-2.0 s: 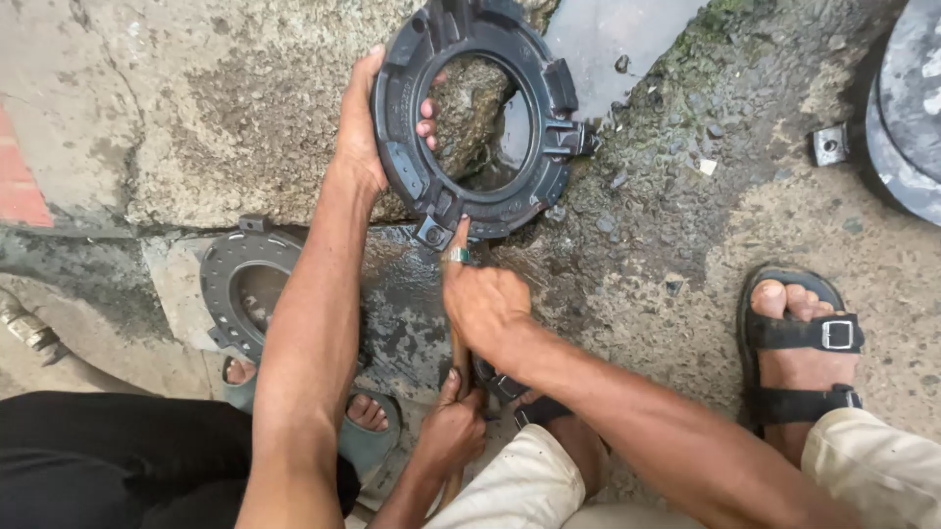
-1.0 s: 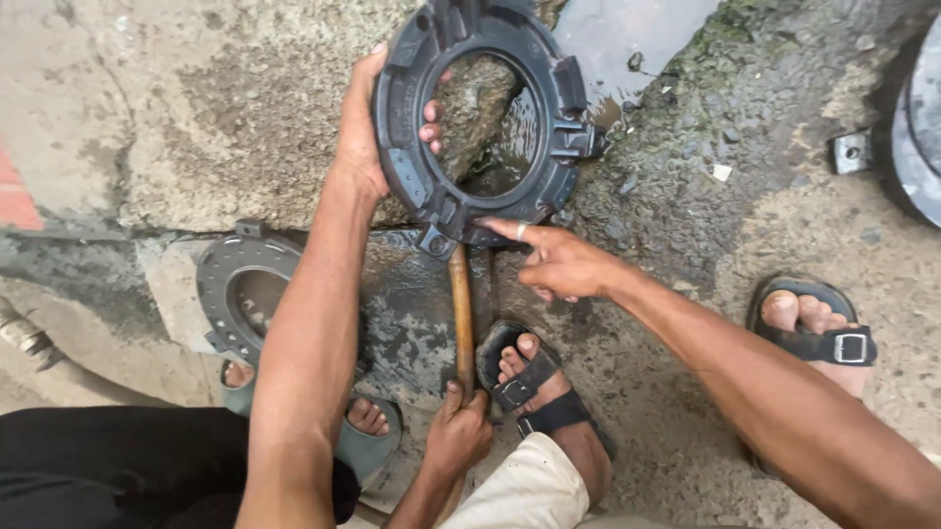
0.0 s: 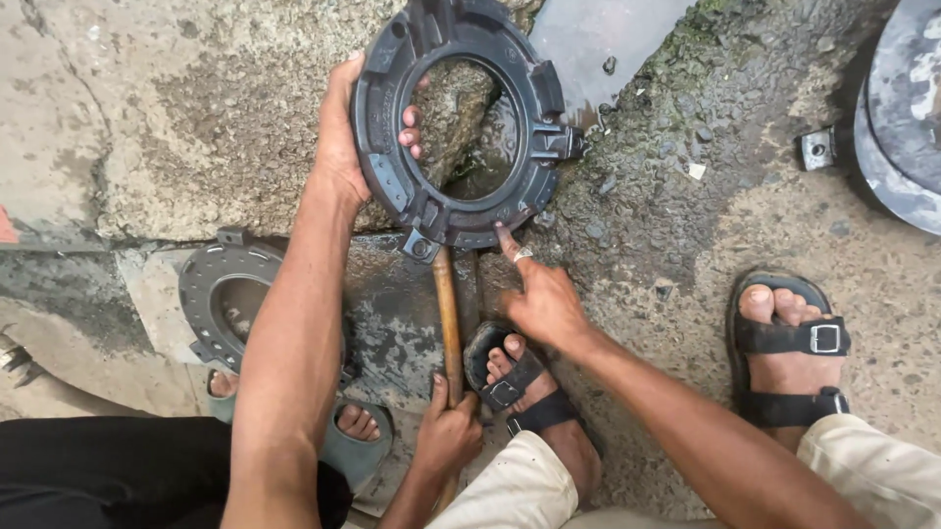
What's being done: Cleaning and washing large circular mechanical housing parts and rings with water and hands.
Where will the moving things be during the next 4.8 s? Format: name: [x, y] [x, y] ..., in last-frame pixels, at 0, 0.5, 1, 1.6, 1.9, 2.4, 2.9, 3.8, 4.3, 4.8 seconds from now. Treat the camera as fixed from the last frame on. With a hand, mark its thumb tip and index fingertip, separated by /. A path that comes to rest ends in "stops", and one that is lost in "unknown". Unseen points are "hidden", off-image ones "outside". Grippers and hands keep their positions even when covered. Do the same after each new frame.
left hand: [354, 52]/[420, 75] [350, 56]/[415, 79] [353, 54]/[418, 78] [347, 51]/[417, 77] [350, 49]/[417, 72] [338, 50]/[403, 62] [354, 51]/[418, 77] [349, 52]/[417, 80] stops
right hand: [507, 299]/[512, 232] [537, 290]/[541, 250] [500, 305]/[502, 240] [503, 289]/[494, 228] [505, 290]/[502, 231] [507, 277]/[468, 217] [513, 274]/[472, 224] [482, 289]/[455, 230] [528, 277]/[502, 226] [537, 272]/[520, 211]

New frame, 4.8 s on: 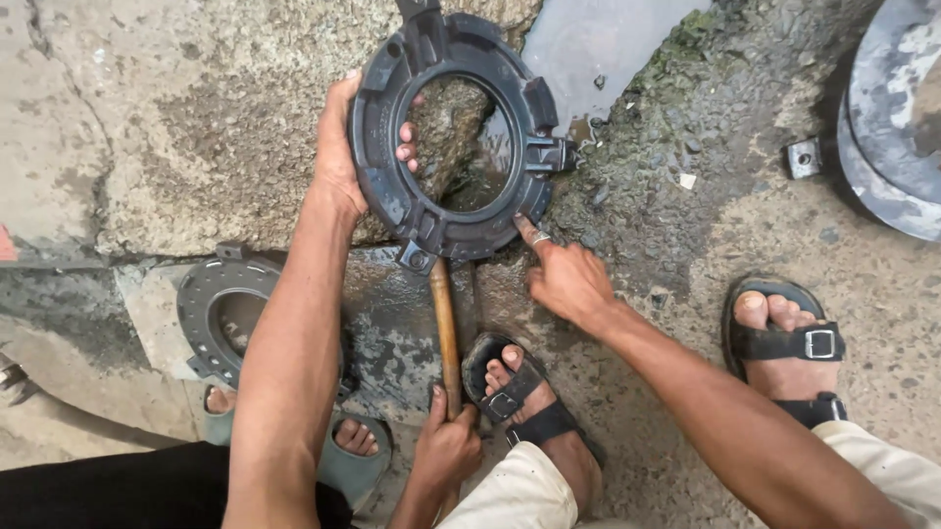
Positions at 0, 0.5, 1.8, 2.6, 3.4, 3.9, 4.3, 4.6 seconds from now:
dark metal pressure plate ring with three lugs: [453, 140] [439, 118] stops
yellow-brown water hose with dark nozzle: [445, 331] [445, 331] [452, 338] [451, 344] [438, 353] [437, 348] [431, 340] [428, 338]
left hand: [348, 70]/[412, 95] [323, 123]/[353, 146] [456, 308]/[451, 312] [464, 304]/[470, 305] [447, 280]/[447, 289] [451, 288]/[448, 304] [444, 283]/[441, 294] [433, 280]/[440, 291]
right hand: [533, 280]/[515, 220] [516, 276]/[520, 196] [538, 210]/[570, 137] [486, 270]/[503, 188] [485, 277]/[450, 241] [472, 267]/[436, 212] [475, 291]/[438, 227] [473, 288]/[436, 225]

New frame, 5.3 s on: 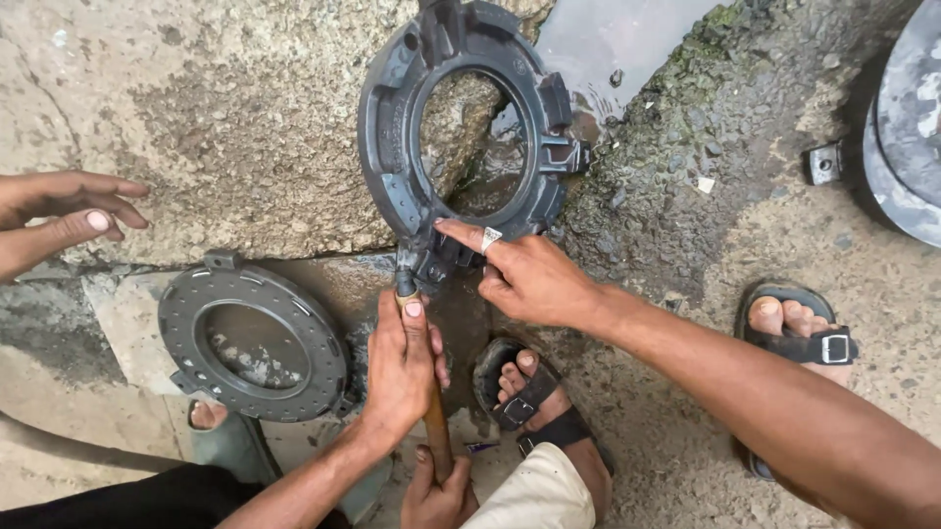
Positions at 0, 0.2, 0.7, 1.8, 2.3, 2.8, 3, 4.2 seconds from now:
yellow-brown water hose with dark nozzle: [426, 375] [430, 376] [448, 380] [433, 374] [428, 369] [407, 369] [400, 359] [402, 359]
left hand: [418, 300]/[426, 307] [422, 303]/[431, 309] [452, 309]/[451, 311] [434, 292]/[429, 293] [430, 285]/[427, 299] [405, 275]/[409, 292] [400, 262]/[404, 282] [398, 257]/[400, 284]
right hand: [489, 277]/[443, 212] [492, 253]/[435, 199] [507, 254]/[439, 204] [504, 62]/[415, 40] [512, 97]/[427, 46] [507, 70]/[438, 58] [515, 96]/[435, 56] [470, 202]/[417, 111]

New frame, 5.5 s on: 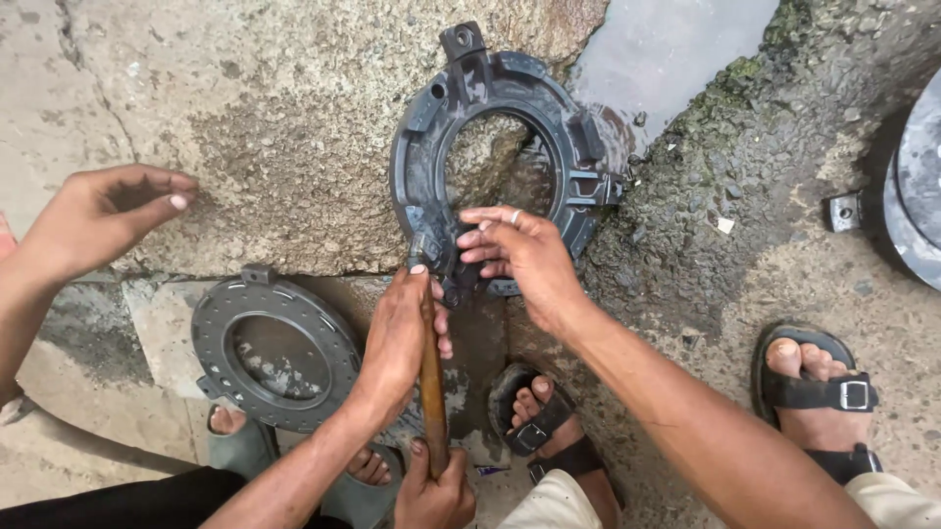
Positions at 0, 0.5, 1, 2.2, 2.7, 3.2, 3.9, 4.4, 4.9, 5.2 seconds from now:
yellow-brown water hose with dark nozzle: [431, 367] [425, 376] [425, 379] [438, 379] [441, 380] [444, 381] [450, 387] [448, 387] [453, 394] [468, 400]
left hand: [415, 272]/[437, 295] [400, 263]/[430, 305] [405, 268]/[430, 305] [417, 270]/[443, 309] [419, 276]/[444, 311] [417, 275]/[443, 315] [426, 281]/[449, 321] [421, 278]/[444, 316] [427, 282]/[453, 323] [466, 306]/[468, 313]
right hand: [484, 230]/[463, 218] [506, 224]/[486, 217] [517, 219]/[498, 210] [473, 152]/[431, 91] [479, 138]/[432, 104] [433, 101]/[457, 119] [507, 161]/[521, 144] [380, 56]/[382, 80] [495, 29]/[492, 46] [500, 139]/[465, 87]

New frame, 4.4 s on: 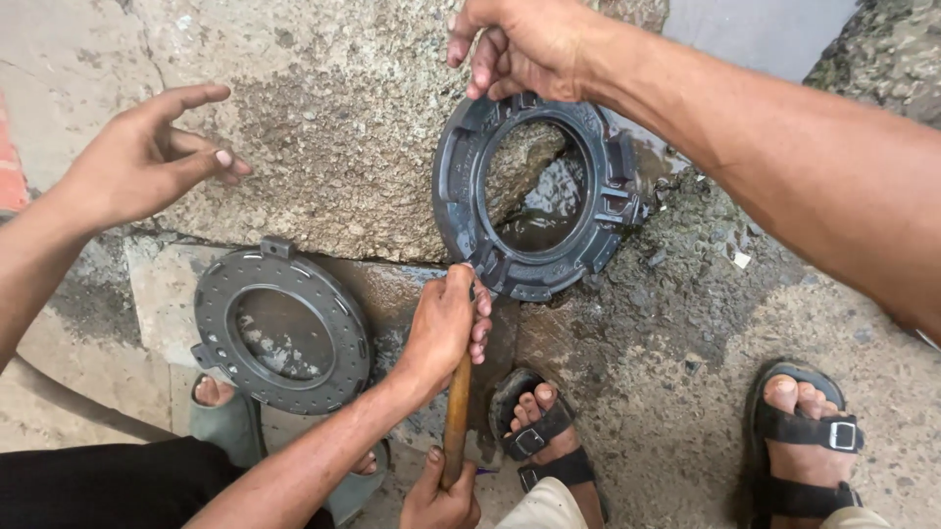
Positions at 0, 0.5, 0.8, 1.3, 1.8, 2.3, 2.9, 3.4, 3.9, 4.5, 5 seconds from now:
dark metal pressure plate ring with three lugs: [534, 185] [534, 185] [534, 185] [534, 185] [542, 168] [598, 182] [615, 225] [649, 235] [631, 182] [665, 189] [616, 227]
yellow-brown water hose with dark nozzle: [460, 382] [464, 389] [477, 396] [457, 383] stops
left hand: [464, 270]/[481, 310] [470, 274]/[488, 318] [504, 303]/[501, 310] [475, 314]/[441, 320] [463, 81]/[487, 108] [550, 93]/[580, 129] [708, 307]/[665, 232] [657, 272]/[628, 205] [639, 163]/[636, 219] [510, 271]/[576, 242] [511, 303]/[553, 276]
right hand: [460, 43]/[457, 68] [573, 34]/[566, 50] [554, 142]/[527, 86] [549, 157]/[527, 94] [543, 241]/[534, 218] [557, 298]/[555, 240] [542, 281]/[531, 251] [650, 246]/[626, 229] [693, 216]/[611, 211] [794, 147]/[806, 104] [689, 172]/[703, 132]

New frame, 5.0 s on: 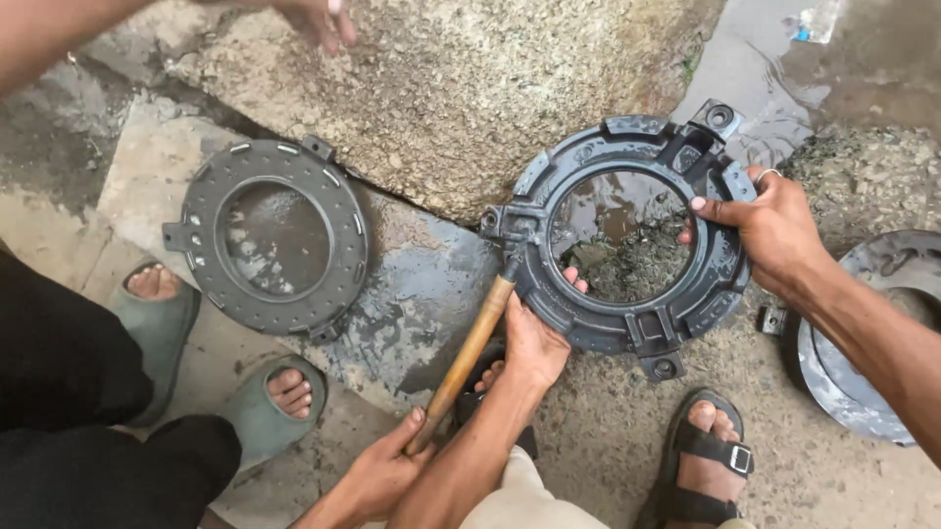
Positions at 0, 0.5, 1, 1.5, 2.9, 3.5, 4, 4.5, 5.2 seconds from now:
dark metal pressure plate ring with three lugs: [625, 235] [635, 236] [631, 221] [632, 215] [653, 217] [632, 186] [671, 189] [635, 157] [621, 149]
left hand: [510, 280]/[554, 268] [524, 268]/[561, 258] [518, 257]/[559, 243] [518, 255]/[555, 238] [536, 265]/[592, 259] [552, 193]/[614, 186] [666, 100]/[685, 105] [733, 115]/[733, 73] [672, 58]/[675, 56]
right hand: [698, 202]/[712, 179] [714, 212]/[717, 191] [714, 197]/[720, 175] [716, 188]/[722, 165] [721, 191]/[749, 166] [689, 197]/[682, 163] [674, 173]/[746, 125] [701, 132]/[716, 92] [554, 223]/[543, 241]

